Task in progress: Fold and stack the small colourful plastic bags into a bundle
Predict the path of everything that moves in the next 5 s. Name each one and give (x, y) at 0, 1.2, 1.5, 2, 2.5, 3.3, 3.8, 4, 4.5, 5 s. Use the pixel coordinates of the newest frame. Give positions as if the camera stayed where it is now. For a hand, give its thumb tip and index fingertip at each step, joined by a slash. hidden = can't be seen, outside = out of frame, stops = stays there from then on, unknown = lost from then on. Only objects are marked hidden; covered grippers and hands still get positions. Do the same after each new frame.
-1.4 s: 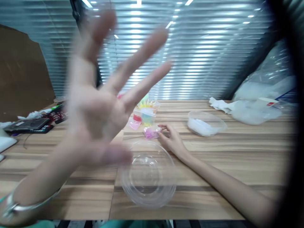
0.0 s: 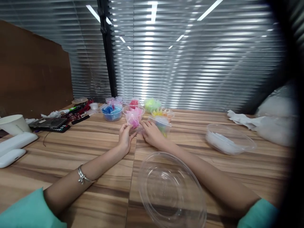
bundle of small colourful plastic bags: (136, 124) (149, 129) (150, 129) (149, 134) (151, 132) (153, 130) (151, 130) (153, 131) (151, 126) (154, 125)
left hand: (133, 125)/(130, 126) (145, 130)/(145, 126) (148, 133)/(147, 127) (148, 139)/(150, 136) (149, 138)/(152, 132) (150, 135)/(150, 135) (149, 135)/(146, 129) (151, 137)/(149, 131) (144, 128)/(143, 124) (144, 121)/(144, 121)
right hand: (144, 132)/(139, 123) (155, 133)/(157, 124) (154, 133)/(151, 130) (157, 131)/(153, 132) (159, 130)/(155, 134) (158, 132)/(157, 133) (159, 130)/(156, 127) (152, 134)/(154, 128) (165, 128)/(174, 119) (170, 128)/(173, 124)

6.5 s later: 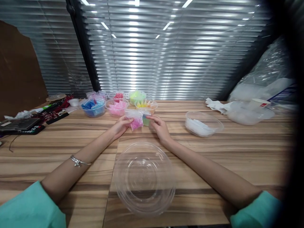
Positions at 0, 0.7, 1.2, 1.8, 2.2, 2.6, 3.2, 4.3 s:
bundle of small colourful plastic bags: (138, 119) (130, 116) (140, 125) (135, 120) (139, 122) (137, 123) (138, 123) (143, 125)
left hand: (134, 120)/(135, 115) (131, 116)/(130, 113) (141, 128)/(140, 115) (137, 122)/(135, 115) (140, 119)/(140, 116) (135, 115)/(138, 116) (136, 115)/(138, 118) (146, 125)/(144, 116)
right hand: (152, 123)/(146, 118) (155, 127)/(148, 118) (149, 125)/(149, 113) (144, 126)/(148, 110) (138, 130)/(141, 117) (141, 127)/(139, 117) (146, 123)/(140, 120) (140, 133)/(143, 120)

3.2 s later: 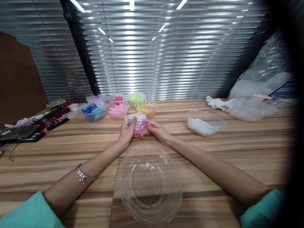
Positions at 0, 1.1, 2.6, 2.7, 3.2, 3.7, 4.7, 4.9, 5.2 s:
bundle of small colourful plastic bags: (139, 125) (145, 127) (142, 125) (142, 125) (144, 127) (141, 123) (141, 123) (143, 122) (142, 126)
left hand: (137, 117)/(139, 120) (147, 126)/(145, 118) (141, 130)/(142, 119) (141, 129)/(142, 119) (143, 131)/(141, 117) (143, 132)/(135, 112) (143, 129)/(141, 115) (142, 128)/(141, 115) (144, 132)/(142, 115)
right hand: (147, 124)/(141, 122) (141, 135)/(144, 122) (141, 133)/(139, 122) (142, 133)/(140, 122) (140, 132)/(140, 124) (141, 133)/(140, 121) (140, 131)/(140, 118) (141, 129)/(141, 117) (143, 133)/(138, 122)

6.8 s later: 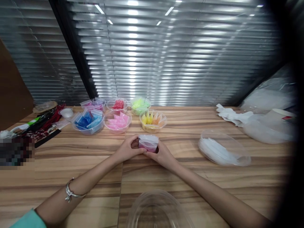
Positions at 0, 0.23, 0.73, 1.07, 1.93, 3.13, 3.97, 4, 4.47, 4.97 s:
bundle of small colourful plastic bags: (148, 143) (148, 142) (147, 143) (149, 146) (150, 148) (149, 149) (150, 152) (150, 152) (150, 153) (150, 149)
left hand: (147, 151)/(146, 139) (148, 153)/(147, 135) (148, 149)/(146, 135) (149, 154)/(148, 137) (149, 161)/(150, 139) (149, 161)/(150, 139) (146, 148)/(151, 138) (146, 148)/(151, 138) (143, 143)/(150, 137) (145, 144)/(151, 140)
right hand: (145, 151)/(145, 139) (143, 153)/(143, 137) (161, 155)/(160, 152) outside unknown

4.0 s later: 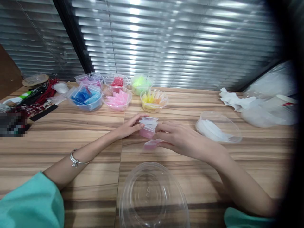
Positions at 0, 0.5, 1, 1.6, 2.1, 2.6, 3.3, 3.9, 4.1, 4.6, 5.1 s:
bundle of small colourful plastic bags: (149, 128) (148, 129) (149, 126) (149, 129) (149, 130) (149, 125) (151, 135) (149, 136) (149, 135) (148, 133) (140, 117)
left hand: (145, 125)/(150, 116) (143, 120)/(149, 116) (144, 121)/(150, 118) (144, 122)/(149, 118) (144, 120)/(149, 116) (145, 120)/(149, 117) (144, 119)/(147, 114) (142, 116)/(147, 116) (141, 116)/(147, 116) (147, 128)/(149, 120) (136, 114)/(135, 107)
right hand: (156, 144)/(145, 138) (157, 137)/(151, 136) (162, 156)/(153, 158) (160, 136)/(148, 131) (159, 132)/(150, 129) (164, 149)/(155, 152) (162, 134)/(150, 132) (159, 142)/(150, 145) (159, 138)/(149, 139) (158, 128)/(147, 120) (153, 135)/(155, 122)

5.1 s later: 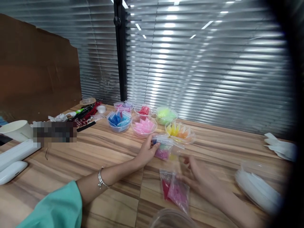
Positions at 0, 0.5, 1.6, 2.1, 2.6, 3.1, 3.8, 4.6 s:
bundle of small colourful plastic bags: (164, 148) (162, 147) (170, 153) (171, 154) (170, 155) (170, 156) (171, 162) (169, 162)
left hand: (161, 144)/(160, 136) (157, 141)/(156, 133) (169, 160)/(165, 139) (169, 164)/(171, 149) (169, 160)/(167, 141) (170, 165)/(166, 143) (171, 166)/(167, 140) (171, 173)/(171, 143)
right hand: (178, 174)/(181, 157) (175, 193)/(171, 179) (175, 159)/(195, 140) (173, 162)/(183, 146) (175, 162)/(183, 150) (174, 163)/(182, 149) (177, 168)/(180, 160) (174, 171)/(177, 157)

